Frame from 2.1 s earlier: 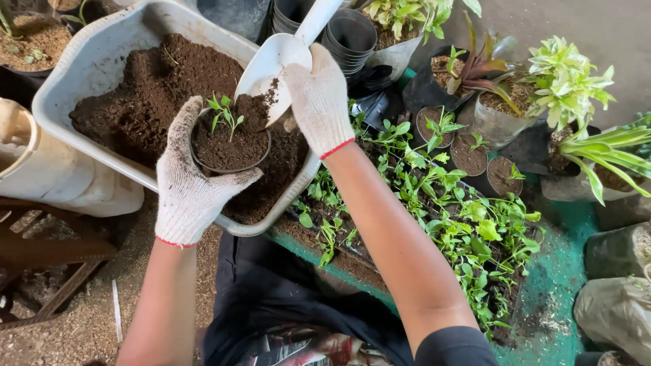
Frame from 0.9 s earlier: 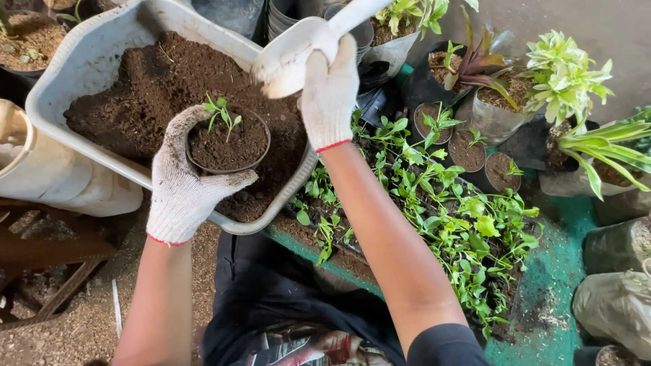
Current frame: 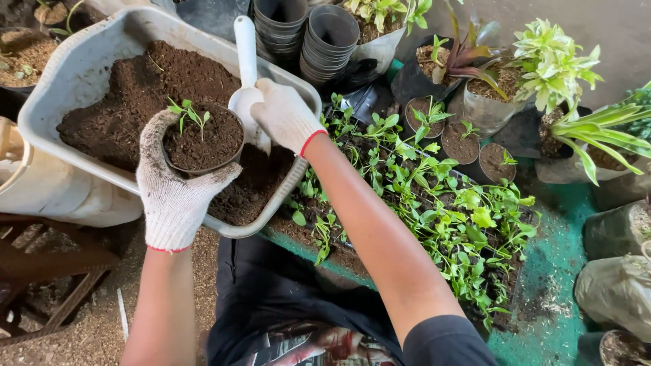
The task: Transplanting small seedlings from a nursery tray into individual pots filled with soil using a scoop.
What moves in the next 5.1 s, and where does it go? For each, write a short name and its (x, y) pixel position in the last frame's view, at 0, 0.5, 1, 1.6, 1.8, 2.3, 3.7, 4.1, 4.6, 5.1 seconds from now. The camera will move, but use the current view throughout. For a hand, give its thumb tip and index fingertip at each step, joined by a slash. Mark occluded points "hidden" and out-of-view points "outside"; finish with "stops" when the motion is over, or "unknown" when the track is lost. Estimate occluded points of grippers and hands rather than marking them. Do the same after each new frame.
white plastic scoop: (246, 101) (281, 42) (253, 49) (252, 46) (234, 50) (207, 62) (258, 60) (249, 99) (233, 111) (233, 111)
small black pot with seedling: (202, 138) (214, 143) (217, 143) (221, 156) (225, 162) (230, 165) (223, 156) (217, 158) (247, 170) (399, 242)
left hand: (238, 166)/(179, 118) (243, 173)/(191, 116) (240, 177)/(194, 116) (241, 195)/(172, 99) (241, 198)/(175, 98) (244, 204)/(206, 113) (242, 193)/(182, 98) (241, 198)/(168, 106) (272, 210)/(207, 125) (408, 281)/(383, 200)
right hand: (266, 113)/(262, 105) (296, 56)/(289, 47) (270, 62)/(275, 45) (267, 60)/(258, 37) (248, 63)/(242, 31) (225, 71)/(216, 55) (281, 60)/(282, 28) (265, 103)/(264, 95) (302, 156)/(298, 129) (412, 256)/(420, 218)

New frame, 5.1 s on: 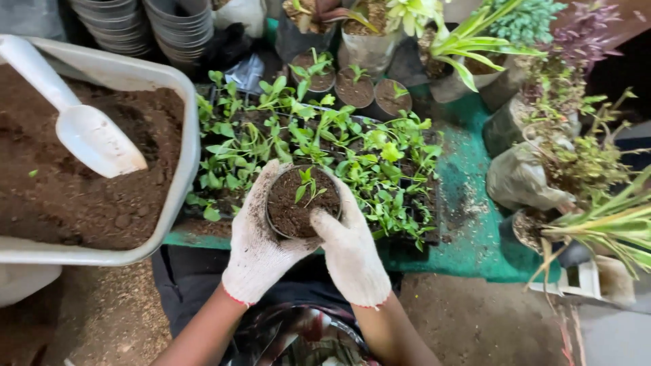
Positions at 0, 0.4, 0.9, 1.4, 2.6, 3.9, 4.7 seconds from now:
small black pot with seedling: (303, 202) (309, 210) (308, 208) (308, 216) (303, 214) (301, 223) (301, 221)
left hand: (323, 236)/(275, 167) (327, 237)/(285, 178) (320, 221)/(291, 175) (329, 233)/(300, 182) (298, 219)/(289, 173) (291, 227)/(292, 177) (293, 222)/(291, 176)
right hand: (314, 212)/(319, 172) (310, 214)/(320, 179) (304, 211)/(320, 175) (307, 207)/(312, 174) (295, 220)/(310, 181) (297, 211)/(298, 177) (311, 193)/(295, 173)

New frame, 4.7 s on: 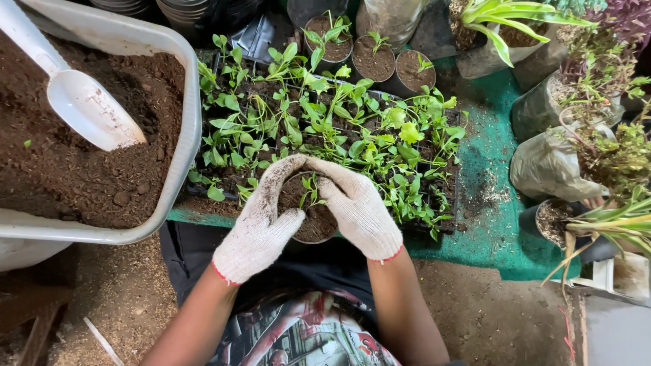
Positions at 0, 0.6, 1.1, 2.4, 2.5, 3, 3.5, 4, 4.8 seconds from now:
small black pot with seedling: (309, 207) (303, 196) (315, 193) (316, 209) (314, 203) (317, 215) (311, 221) (317, 228) (301, 189)
left hand: (301, 209)/(300, 158) (298, 196)/(281, 152) (320, 204)/(294, 146) (334, 259)/(313, 166) (334, 240)/(314, 166) (327, 271)/(317, 165) (319, 261)/(302, 168) (331, 267)/(311, 174) (321, 211)/(274, 162)
right hand: (321, 177)/(305, 154) (315, 165)/(297, 152) (345, 175)/(347, 169) (327, 186)/(310, 163) (324, 195)/(314, 167) (326, 190)/(313, 174) (285, 211)/(285, 178) (322, 198)/(307, 181) (332, 225)/(315, 211)

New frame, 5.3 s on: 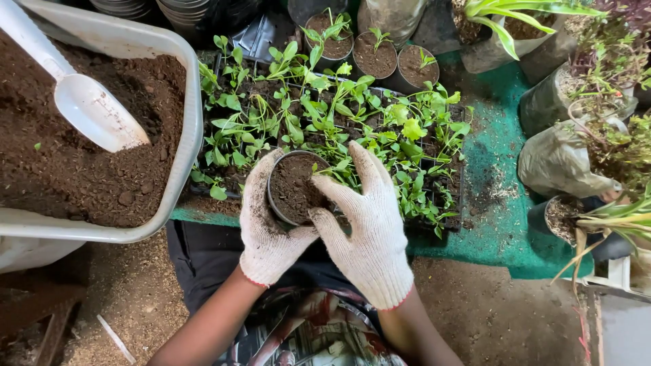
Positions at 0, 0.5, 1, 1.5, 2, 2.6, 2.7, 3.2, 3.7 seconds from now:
left hand: (326, 218)/(272, 161) (323, 220)/(269, 157) (321, 234)/(280, 156) (321, 239)/(284, 155) (327, 221)/(270, 153) (328, 229)/(281, 160) (329, 233)/(282, 161) (322, 228)/(273, 156) (333, 228)/(279, 156)
right hand: (321, 210)/(317, 179) (317, 220)/(305, 178) (357, 199)/(327, 196) (347, 223)/(312, 213) (342, 224)/(326, 176) (338, 228)/(328, 169) (335, 226)/(327, 170) (337, 218)/(319, 168) (323, 196)/(333, 151)

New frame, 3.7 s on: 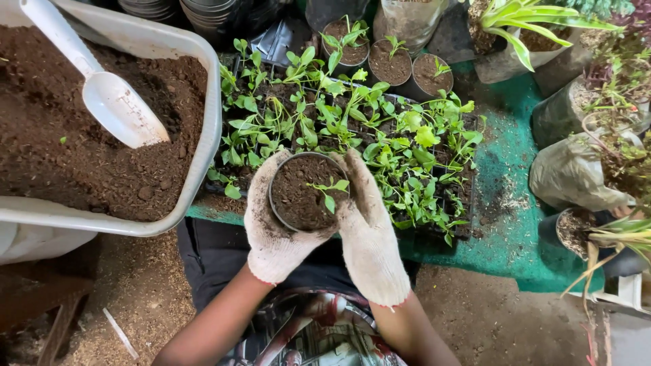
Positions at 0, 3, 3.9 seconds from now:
small black pot with seedling: (309, 192) (355, 194) (338, 206)
left hand: (348, 231)/(300, 158) (261, 199)/(265, 158) (326, 189)/(337, 162)
right hand: (341, 199)/(351, 155) (368, 192)/(362, 159) (341, 190)/(340, 163)

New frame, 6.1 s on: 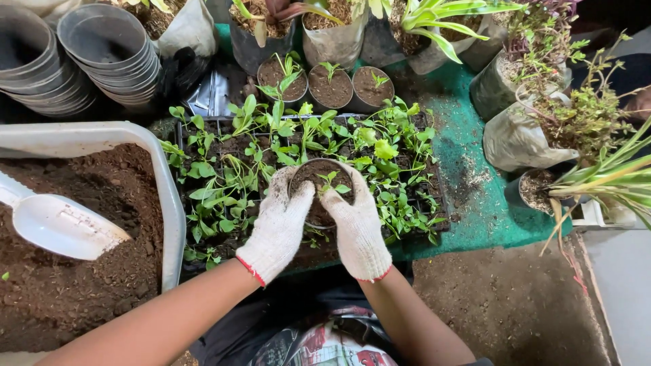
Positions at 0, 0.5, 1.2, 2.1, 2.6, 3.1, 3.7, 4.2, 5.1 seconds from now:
small black pot with seedling: (320, 193) (324, 196) (320, 206) (316, 207) (329, 204) (328, 206) (320, 210) (320, 216) (315, 224)
left hand: (315, 173)/(301, 165) (316, 181)/(297, 166) (319, 184)/(304, 172) (326, 187)/(328, 178) (336, 200)/(331, 174) (336, 211)/(337, 182) (320, 190)/(330, 177) (324, 188)/(320, 180) (324, 189)/(316, 187)
right hand: (316, 193)/(325, 155) (314, 189)/(327, 159) (327, 194)/(319, 166) (323, 197)/(321, 169) (350, 223)/(335, 186) (332, 198)/(331, 174) (312, 202)/(315, 169) (317, 197)/(314, 173) (316, 195)/(312, 177)

